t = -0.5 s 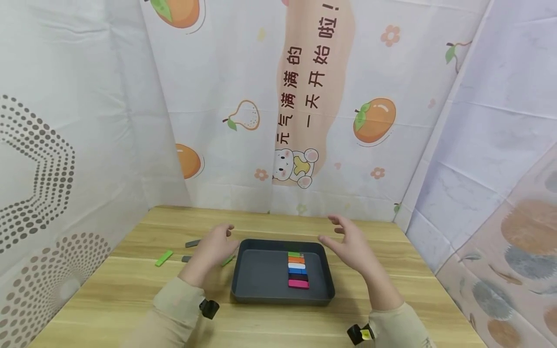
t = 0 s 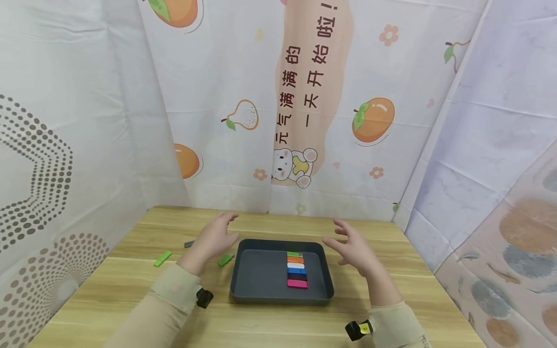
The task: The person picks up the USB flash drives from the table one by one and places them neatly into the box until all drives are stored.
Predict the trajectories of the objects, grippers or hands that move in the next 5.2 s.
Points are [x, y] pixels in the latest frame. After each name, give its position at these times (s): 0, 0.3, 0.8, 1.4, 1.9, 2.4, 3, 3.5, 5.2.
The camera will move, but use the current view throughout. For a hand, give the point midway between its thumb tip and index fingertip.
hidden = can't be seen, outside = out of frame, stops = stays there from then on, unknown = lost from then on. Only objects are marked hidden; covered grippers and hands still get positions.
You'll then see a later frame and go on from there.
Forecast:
left hand: [234, 225] [234, 227] [245, 236] [255, 244] [259, 245] [256, 243] [249, 228] [232, 223] unknown
right hand: [328, 231] [329, 239] [326, 252] [322, 261] stops

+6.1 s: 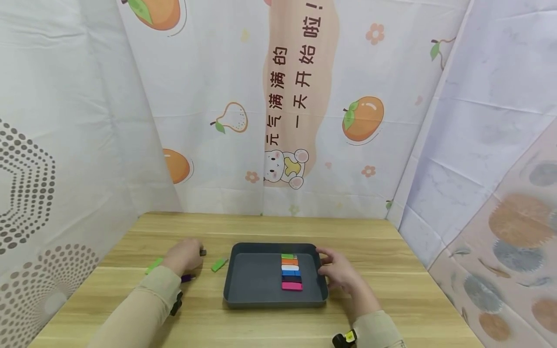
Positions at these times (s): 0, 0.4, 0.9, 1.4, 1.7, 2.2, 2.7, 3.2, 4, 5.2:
gray USB flash drive: [203, 252] [204, 253] [205, 255] [206, 254] [206, 246] [208, 235] [224, 229] [241, 229] [258, 237] [274, 245]
left hand: [194, 260] [193, 260] [194, 260] [195, 260] [198, 253] [204, 239] [219, 233] [236, 234] [253, 241] [267, 250]

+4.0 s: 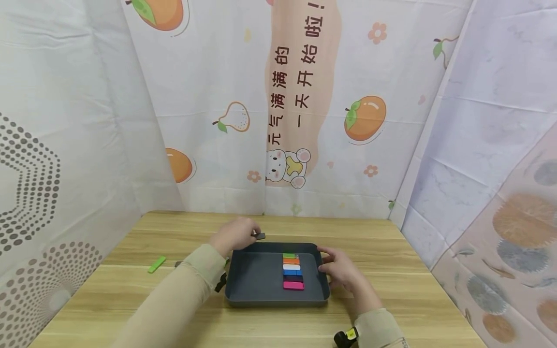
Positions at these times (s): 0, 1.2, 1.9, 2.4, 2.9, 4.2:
gray USB flash drive: [259, 236] [275, 244] [277, 253] [279, 256] [279, 257] hidden
left hand: [255, 240] [268, 249] [268, 255] [271, 253] [271, 255] [276, 254]

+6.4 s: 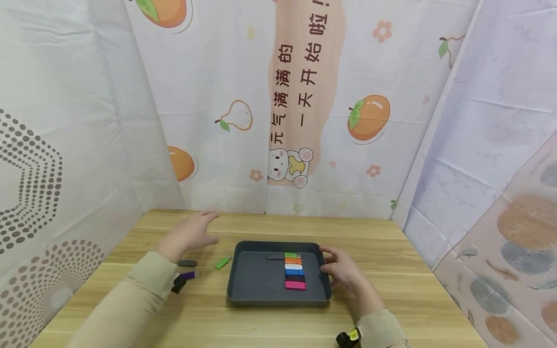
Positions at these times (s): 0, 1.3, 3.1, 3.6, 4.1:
left hand: [214, 229] [165, 256] [152, 267] unknown

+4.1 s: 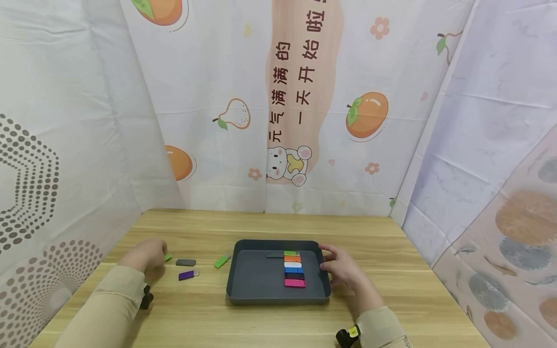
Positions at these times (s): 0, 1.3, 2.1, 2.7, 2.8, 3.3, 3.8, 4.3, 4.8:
green USB flash drive: [166, 257] [198, 229] [212, 224] [223, 225] [226, 225] [236, 223] [249, 227] [260, 230] [266, 235]
left hand: [156, 263] [195, 234] [208, 228] [220, 229] [222, 229] [233, 228] [246, 233] [257, 235] [262, 239]

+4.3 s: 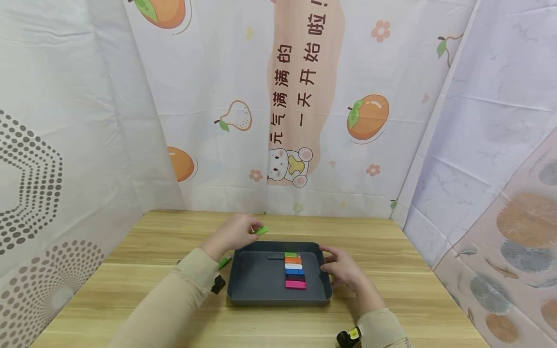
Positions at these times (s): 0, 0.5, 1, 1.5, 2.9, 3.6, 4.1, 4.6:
green USB flash drive: [261, 231] [267, 236] [271, 245] [276, 252] [278, 262] stops
left hand: [258, 236] [263, 240] [267, 248] [271, 255] [272, 264] [272, 264] [272, 262] [277, 256]

